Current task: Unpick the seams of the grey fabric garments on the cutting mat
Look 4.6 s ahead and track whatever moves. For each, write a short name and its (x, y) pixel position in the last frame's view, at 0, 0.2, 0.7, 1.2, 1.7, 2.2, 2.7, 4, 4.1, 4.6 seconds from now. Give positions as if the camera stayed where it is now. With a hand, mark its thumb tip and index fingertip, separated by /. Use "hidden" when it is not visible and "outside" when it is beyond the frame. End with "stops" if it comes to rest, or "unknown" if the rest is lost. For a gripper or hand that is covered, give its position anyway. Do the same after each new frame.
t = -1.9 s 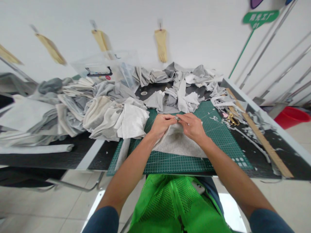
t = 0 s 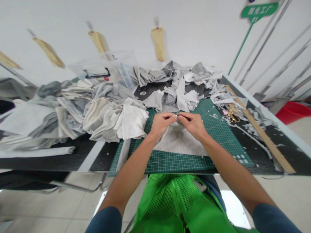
left hand: (177, 117)/(177, 118) (176, 117)/(176, 118) (176, 119)/(177, 119) (177, 118)/(176, 119) (178, 121)/(174, 114) (178, 125)/(178, 115) (177, 120)/(175, 119) (176, 116)/(169, 113) stops

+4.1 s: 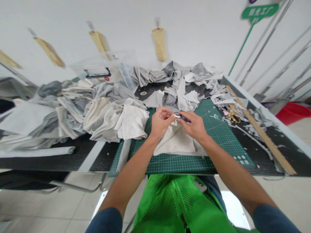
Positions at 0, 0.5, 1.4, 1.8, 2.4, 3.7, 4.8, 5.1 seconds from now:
small dark thread snips: (184, 118) (184, 119) (187, 117) (187, 118) (194, 115) (185, 117) (190, 117) (193, 114)
left hand: (177, 116)/(170, 113) (177, 117)/(169, 115) (177, 117)/(169, 115) (173, 115)/(170, 113) (160, 120)/(163, 115) (178, 125)/(177, 118) (182, 124)/(178, 124) (178, 119)/(178, 118)
right hand: (178, 120)/(176, 114) (178, 120)/(176, 115) (181, 117)/(179, 114) (179, 121)/(178, 114) (193, 117)/(189, 115) (180, 122)/(178, 113) (179, 121)/(181, 120) (182, 119)/(183, 119)

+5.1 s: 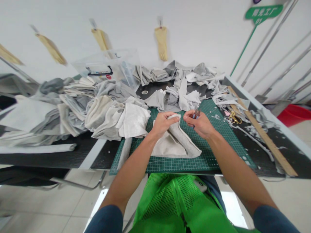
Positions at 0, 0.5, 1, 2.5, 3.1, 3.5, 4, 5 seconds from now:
light grey fabric piece: (175, 139) (176, 140) (177, 141) (174, 134) (174, 137) (172, 136) (173, 132) (173, 133)
small dark thread snips: (195, 114) (195, 116) (195, 116) (198, 114) (196, 115) (193, 117) (200, 112) (192, 119)
left hand: (180, 119)/(180, 118) (182, 118)/(182, 120) (183, 118)/(182, 122) (170, 120)/(172, 106) (178, 119)/(178, 119) (175, 117)/(172, 115) (171, 114)/(168, 112) (172, 115)/(170, 113)
right hand: (184, 119)/(185, 118) (183, 118)/(181, 115) (182, 120)/(181, 118) (185, 120)/(184, 111) (184, 117)/(184, 114) (182, 118)/(183, 117) (193, 107)/(191, 115) (182, 119)/(179, 117)

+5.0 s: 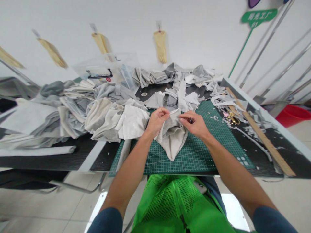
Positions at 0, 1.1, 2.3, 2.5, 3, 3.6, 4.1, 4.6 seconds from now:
light grey fabric piece: (172, 135) (166, 119) (181, 123) (178, 126) (175, 121) (172, 123) (140, 118) (130, 117)
small dark thread snips: (190, 120) (186, 121) (198, 121) (197, 120) (195, 117) (193, 113) (159, 110) (156, 119)
left hand: (171, 117)/(169, 115) (158, 112)/(158, 100) (168, 114)/(171, 113) (165, 116)/(159, 104) (164, 121)/(163, 108) (159, 117)/(160, 112) (133, 122)/(132, 118) (150, 124)/(150, 118)
right hand: (180, 120)/(178, 119) (179, 124)/(178, 121) (190, 112)/(187, 111) (187, 115)/(188, 114) (186, 120)/(186, 112) (187, 113)/(190, 117) (157, 111)/(157, 109) (153, 119)/(153, 117)

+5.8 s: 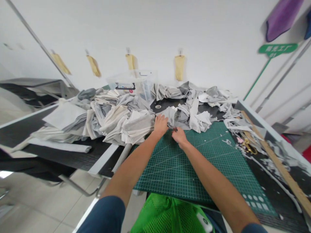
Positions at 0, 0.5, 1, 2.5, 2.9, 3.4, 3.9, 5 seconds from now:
small dark thread snips: (174, 129) (189, 131) (196, 137) (201, 140) (203, 139) (204, 139) (203, 139) (195, 138)
darker grey fabric piece: (181, 116) (181, 117) (181, 138) (188, 152) stops
left hand: (166, 124)/(168, 119) (171, 118)/(173, 119) (177, 124)/(183, 127) (190, 139)/(189, 136) (192, 140)/(190, 138) (190, 139)/(189, 140) (191, 140)/(189, 139) (187, 135)/(187, 134)
right hand: (172, 131)/(170, 130) (185, 133)/(185, 130) (191, 137)/(190, 135) (191, 138)/(190, 136) (194, 136)/(192, 138) (195, 136)/(193, 138) (194, 137)/(194, 136) (192, 139)/(187, 136)

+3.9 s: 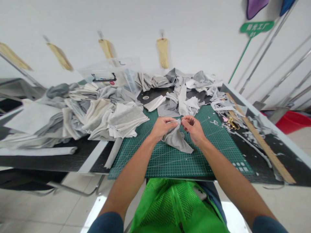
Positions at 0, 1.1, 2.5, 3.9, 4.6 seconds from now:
small dark thread snips: (191, 122) (183, 122) (185, 125) (187, 123) (189, 123)
right hand: (182, 121)/(183, 120) (180, 123)/(176, 121) (181, 125)/(177, 123) (180, 124)/(179, 126) (180, 124)/(180, 123)

